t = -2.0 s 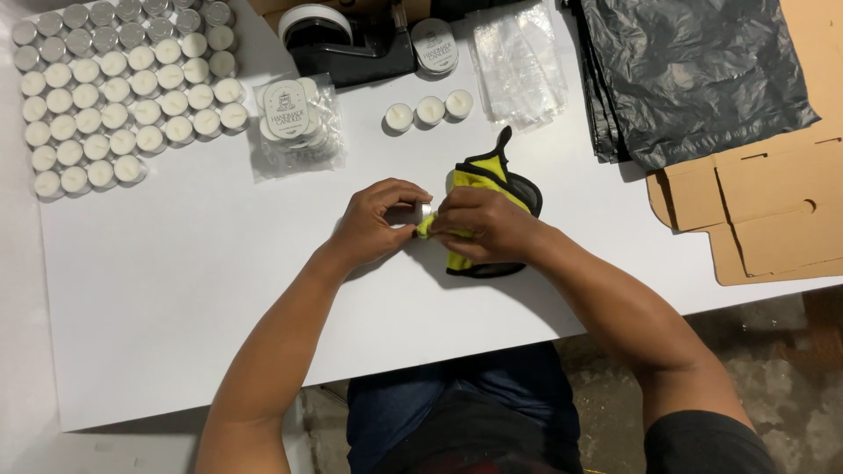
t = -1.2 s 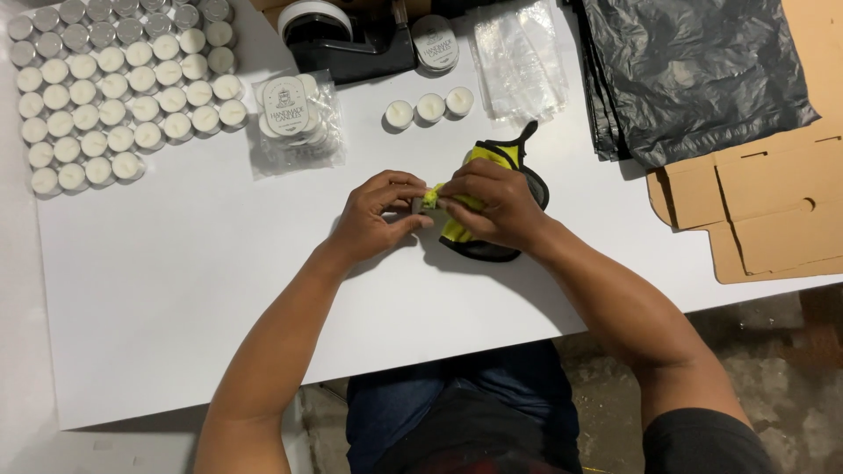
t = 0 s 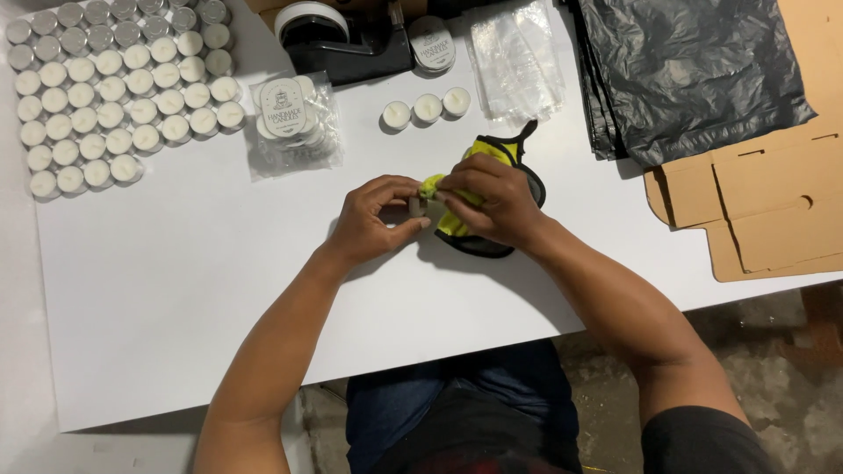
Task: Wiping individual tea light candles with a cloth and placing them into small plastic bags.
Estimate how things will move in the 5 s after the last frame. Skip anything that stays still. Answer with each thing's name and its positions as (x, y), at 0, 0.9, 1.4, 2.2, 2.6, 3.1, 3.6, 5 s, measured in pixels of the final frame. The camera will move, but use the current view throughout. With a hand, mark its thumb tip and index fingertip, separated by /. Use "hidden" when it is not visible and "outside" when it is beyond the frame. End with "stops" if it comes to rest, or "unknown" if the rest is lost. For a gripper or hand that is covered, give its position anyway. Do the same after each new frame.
yellow cloth with black trim: (489, 194) (489, 194) (479, 202) (484, 201) (486, 198) (478, 200) (498, 200) (574, 199)
white tea light candle: (416, 207) (416, 211) (413, 211) (417, 212) (418, 209) (414, 205) (404, 175) (367, 125)
left hand: (426, 222)/(424, 196) (423, 229)/(421, 202) (424, 225)/(409, 205) (428, 231)/(412, 205) (426, 231)/(410, 203) (424, 228)/(410, 199) (411, 190)/(405, 158) (366, 195)/(367, 179)
right hand: (439, 193)/(438, 187) (435, 198)/(433, 195) (423, 224)/(420, 222) (438, 218)/(432, 211) (441, 205)/(432, 197) (432, 214)/(423, 211) (446, 201)/(438, 195) (537, 114)/(528, 105)

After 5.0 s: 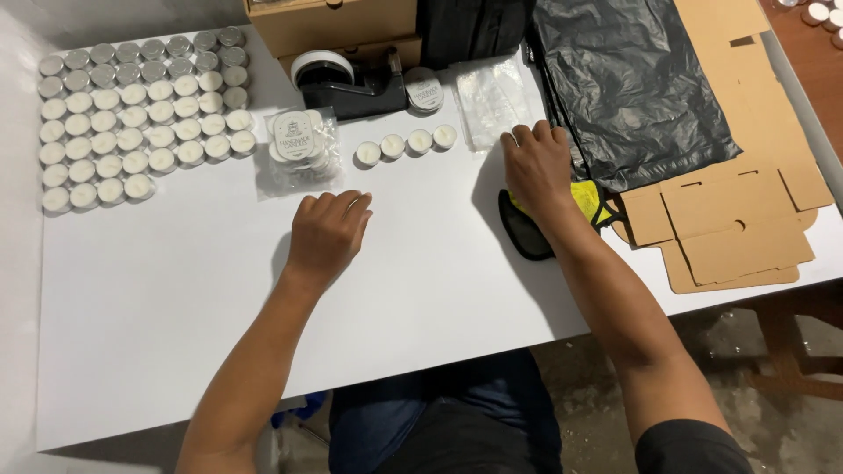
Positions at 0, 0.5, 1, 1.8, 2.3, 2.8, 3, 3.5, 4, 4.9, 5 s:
small clear plastic bag: hidden hidden hidden hidden hidden hidden (489, 136) (495, 138) (415, 226) (388, 244) (387, 243)
left hand: (364, 214)/(366, 199) (357, 220)/(353, 208) (357, 230)/(355, 216) (358, 233)/(356, 219) (358, 233)/(355, 220) (359, 234)/(355, 219) (358, 234)/(355, 219) (361, 228)/(357, 214) (377, 221)/(363, 194) (405, 265)/(384, 200) (399, 261)/(382, 200)
right hand: (514, 149)/(507, 141) (514, 146)/(513, 140) (524, 149)/(521, 145) (491, 145)/(498, 144) (505, 160)/(506, 161) (510, 164)/(505, 155) (501, 164)/(491, 163) (547, 129)/(542, 129) (455, 182)/(448, 189) (412, 212)/(413, 216) (414, 213)/(410, 219)

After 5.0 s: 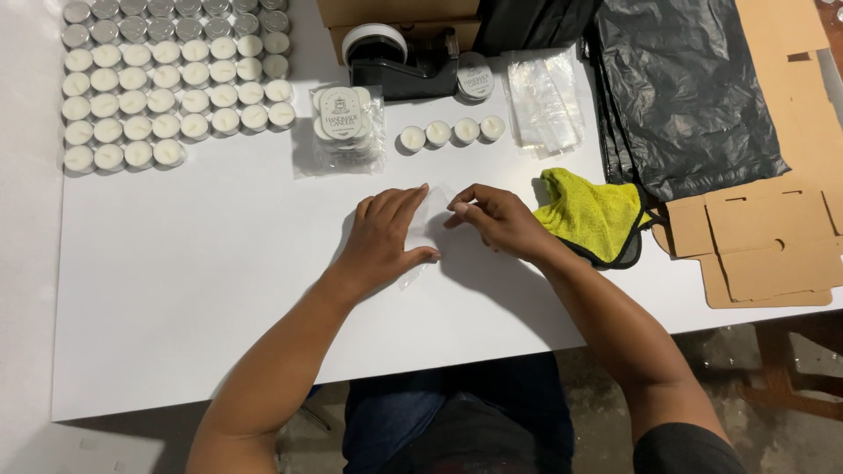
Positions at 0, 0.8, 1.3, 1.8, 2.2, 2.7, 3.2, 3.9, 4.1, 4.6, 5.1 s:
white tea light candle: (412, 138) (412, 138) (412, 138) (412, 138) (412, 138) (412, 138) (412, 138) (405, 156) (412, 156) (445, 187) (435, 207)
white tea light candle: (491, 128) (495, 135) (423, 214) (423, 214) (423, 214) (423, 214) (423, 214) (423, 214) (423, 214) (423, 214) (416, 216)
white tea light candle: (466, 130) (466, 130) (466, 130) (473, 137) (437, 182) (397, 199) (397, 199) (397, 199) (397, 199) (397, 199) (407, 194)
white tea light candle: (439, 133) (439, 133) (439, 133) (439, 133) (439, 133) (437, 132) (424, 186) stops
small clear plastic bag: (427, 234) (414, 224) (415, 228) (410, 223) (408, 223) (407, 224) (403, 218) (403, 218) (398, 221) (400, 216) (413, 212)
left hand: (437, 254)/(425, 190) (423, 260)/(414, 183) (423, 259)/(415, 187) (418, 255)/(410, 180) (418, 251)/(406, 186) (418, 250)/(406, 183) (414, 245)/(401, 179) (415, 243)/(397, 183) (409, 250)/(390, 188) (409, 243)/(391, 183) (420, 244)/(406, 187)
right hand: (460, 206)/(453, 211) (497, 150)/(501, 115) (474, 207)/(459, 178) (471, 149)/(473, 111) (452, 194)/(445, 154) (445, 145)/(438, 109) (457, 177)/(434, 144) (426, 155)/(399, 140) (411, 161)/(399, 143) (459, 204)/(443, 171) (470, 194)/(444, 166)

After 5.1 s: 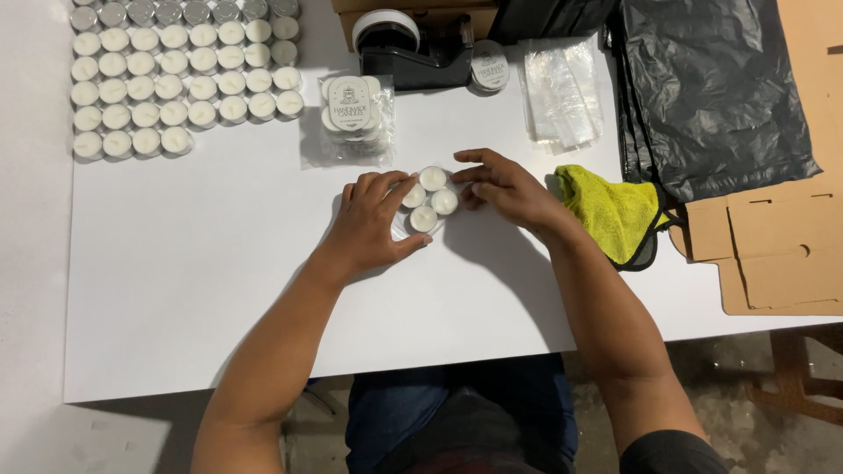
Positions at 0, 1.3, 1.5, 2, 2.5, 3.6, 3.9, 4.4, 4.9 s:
white tea light candle: (444, 201) (424, 228) (423, 231) (422, 228) (421, 230) (428, 234) (430, 232) (429, 229) (444, 226)
white tea light candle: (423, 219) (412, 243) (399, 243) (396, 232) (400, 242) (408, 238) (410, 239) (404, 244) (422, 254)
white tea light candle: (414, 196) hidden hidden hidden (395, 220) hidden hidden hidden hidden
white tea light candle: (432, 178) hidden hidden hidden (412, 204) hidden hidden hidden hidden
small clear plastic bag: (421, 205) (432, 221) (433, 222) (431, 219) (420, 218) (423, 216) (420, 220) (418, 221) (429, 221)
round printed candle label: (489, 66) (489, 66) (488, 64) (494, 52) (473, 191) (419, 214) (416, 213) (410, 215) (419, 223)
left hand: (428, 239)/(415, 180) (438, 248)/(432, 186) (435, 253)/(434, 190) (437, 252)/(428, 178) (423, 262)/(412, 183) (428, 253)/(418, 185) (398, 214)/(403, 183) (398, 218)/(406, 185) (418, 239)/(420, 211)
right hand: (481, 189)/(454, 159) (506, 54)/(510, 61) (482, 65)/(521, 69) (501, 52)/(518, 52) (496, 175)/(493, 155) (458, 214)/(447, 205) (471, 188)/(451, 188) (467, 184)/(448, 196) (485, 199)/(479, 155)

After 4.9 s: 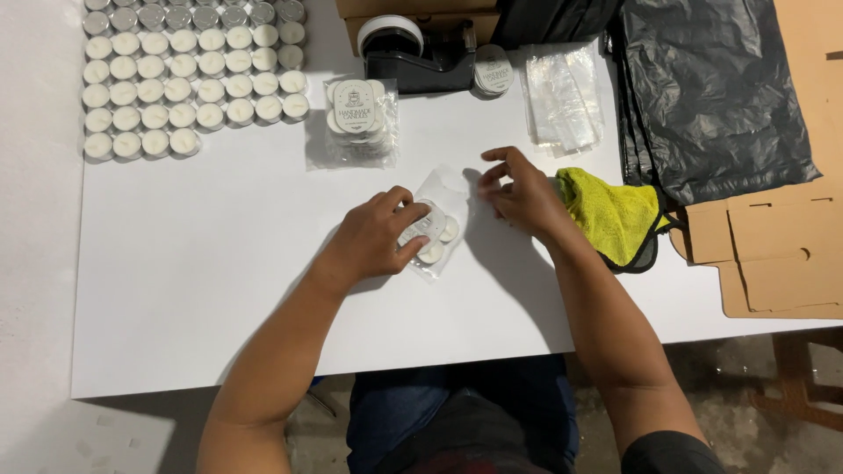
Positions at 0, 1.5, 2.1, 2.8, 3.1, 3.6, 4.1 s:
small clear plastic bag: (433, 224) (446, 168) (433, 213) (440, 208) (441, 208) (426, 210) (425, 209)
left hand: (422, 241)/(425, 214) (412, 166)/(408, 166) (422, 225)/(416, 204) (430, 225)/(427, 220) (427, 222)/(429, 221) (404, 222)/(413, 218) (405, 223)/(414, 218)
right hand: (489, 203)/(483, 159) (484, 169)/(483, 166) (466, 214)/(469, 213) (474, 214)/(475, 213) (480, 217)/(480, 199) (469, 33)/(460, 29) (458, 36)/(471, 53)

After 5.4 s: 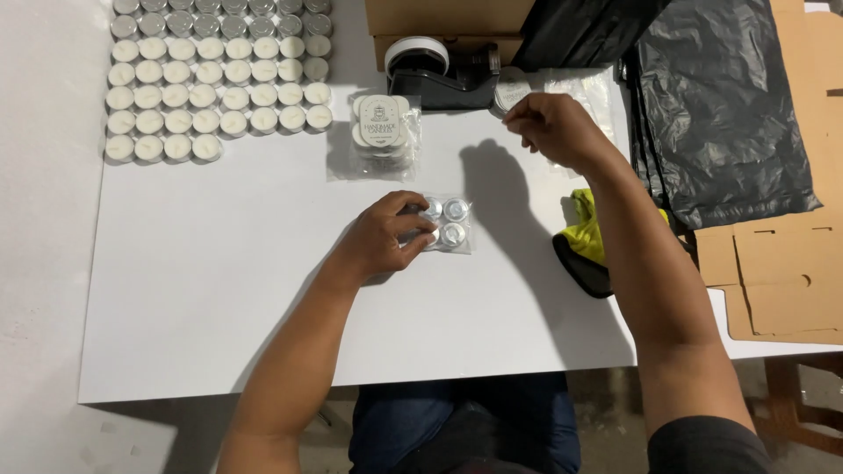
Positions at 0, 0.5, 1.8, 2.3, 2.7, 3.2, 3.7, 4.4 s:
yellow cloth with black trim: (593, 241) (593, 241) (593, 241) (593, 241) (593, 241) (593, 241) (603, 236) (566, 242)
small clear plastic bag: (444, 224) (449, 223) (445, 227) (459, 210) (457, 217) (374, 98) (373, 108) (373, 108)
round printed candle label: hidden hidden hidden hidden (456, 219) (368, 100) stops
white tea light candle: (205, 147) (205, 147) (205, 147) (205, 147) (205, 147) (205, 147) (230, 161) (257, 175)
left hand: (431, 237)/(429, 232) (440, 238)/(439, 233) (432, 233)/(434, 218) (435, 219)/(435, 205) (440, 212)/(437, 200) (345, 87)/(332, 78) (276, 160)/(267, 144) (267, 188)/(260, 184)
right hand: (516, 126)/(511, 122) (472, 206)/(462, 209) (466, 247)/(455, 221) (481, 223)/(472, 204) (473, 221)/(474, 202) (491, 227)/(485, 218) (554, 229)/(561, 219) (515, 236)/(512, 229)

